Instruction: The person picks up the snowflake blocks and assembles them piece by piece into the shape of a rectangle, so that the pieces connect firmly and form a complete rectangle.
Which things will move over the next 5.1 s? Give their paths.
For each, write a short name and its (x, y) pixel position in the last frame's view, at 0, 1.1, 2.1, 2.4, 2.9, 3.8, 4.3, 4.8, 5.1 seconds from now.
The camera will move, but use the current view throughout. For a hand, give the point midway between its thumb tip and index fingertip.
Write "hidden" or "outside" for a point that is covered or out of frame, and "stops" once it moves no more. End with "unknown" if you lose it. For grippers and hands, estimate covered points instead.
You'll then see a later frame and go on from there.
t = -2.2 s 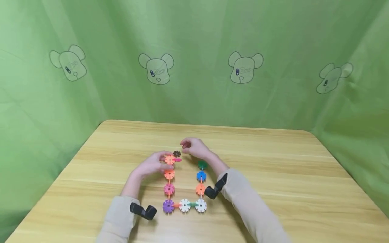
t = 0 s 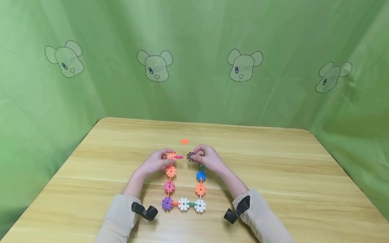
orange snowflake block: (185, 142) (185, 142) (185, 142) (185, 142) (185, 142) (186, 143) (191, 147) (194, 153) (195, 156)
right hand: (202, 155) (200, 155) (202, 151) (203, 143) (198, 138) (195, 143) (202, 146) (204, 151) (205, 154)

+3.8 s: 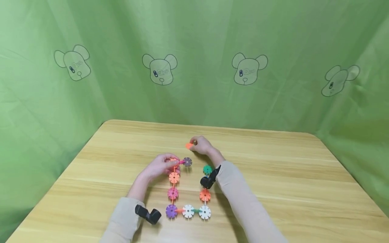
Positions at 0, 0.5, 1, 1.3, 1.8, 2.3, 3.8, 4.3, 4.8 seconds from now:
orange snowflake block: (190, 146) (195, 150) (197, 157) (198, 159) (198, 161) (197, 161) (196, 163) stops
right hand: (199, 145) (206, 149) (207, 154) (209, 158) (208, 160) (207, 161) (206, 164) stops

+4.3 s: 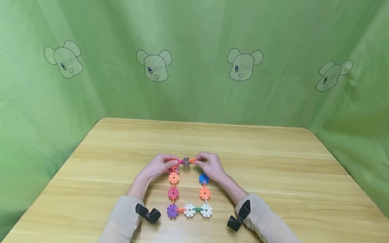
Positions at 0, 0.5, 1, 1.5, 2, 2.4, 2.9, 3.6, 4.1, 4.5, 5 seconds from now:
multicolored snowflake block frame: (174, 193) (173, 194) (172, 195) (171, 195) (171, 194) (171, 195) (170, 195) (169, 195) (171, 193) (173, 188) (182, 182)
magenta snowflake block: (180, 162) (180, 163) (178, 163) (177, 162) (177, 161) (177, 161) (178, 162) (178, 162) (175, 160) (172, 155) (168, 152)
brown snowflake block: (186, 161) (185, 162) (184, 162) (184, 162) (184, 162) (184, 161) (185, 162) (185, 162) (181, 158) (178, 154) (174, 150)
orange snowflake block: (193, 161) (191, 161) (191, 162) (191, 161) (190, 160) (192, 160) (192, 161) (192, 162) (189, 157) (184, 151) (179, 146)
left hand: (188, 161) (191, 160) (195, 162) (194, 161) (194, 161) (194, 161) (195, 162) (195, 162) (192, 158) (188, 154) (184, 151)
right hand: (202, 161) (202, 161) (202, 161) (214, 160) (212, 159) (210, 157) (209, 159) (209, 161) (210, 159) (213, 174) (216, 167)

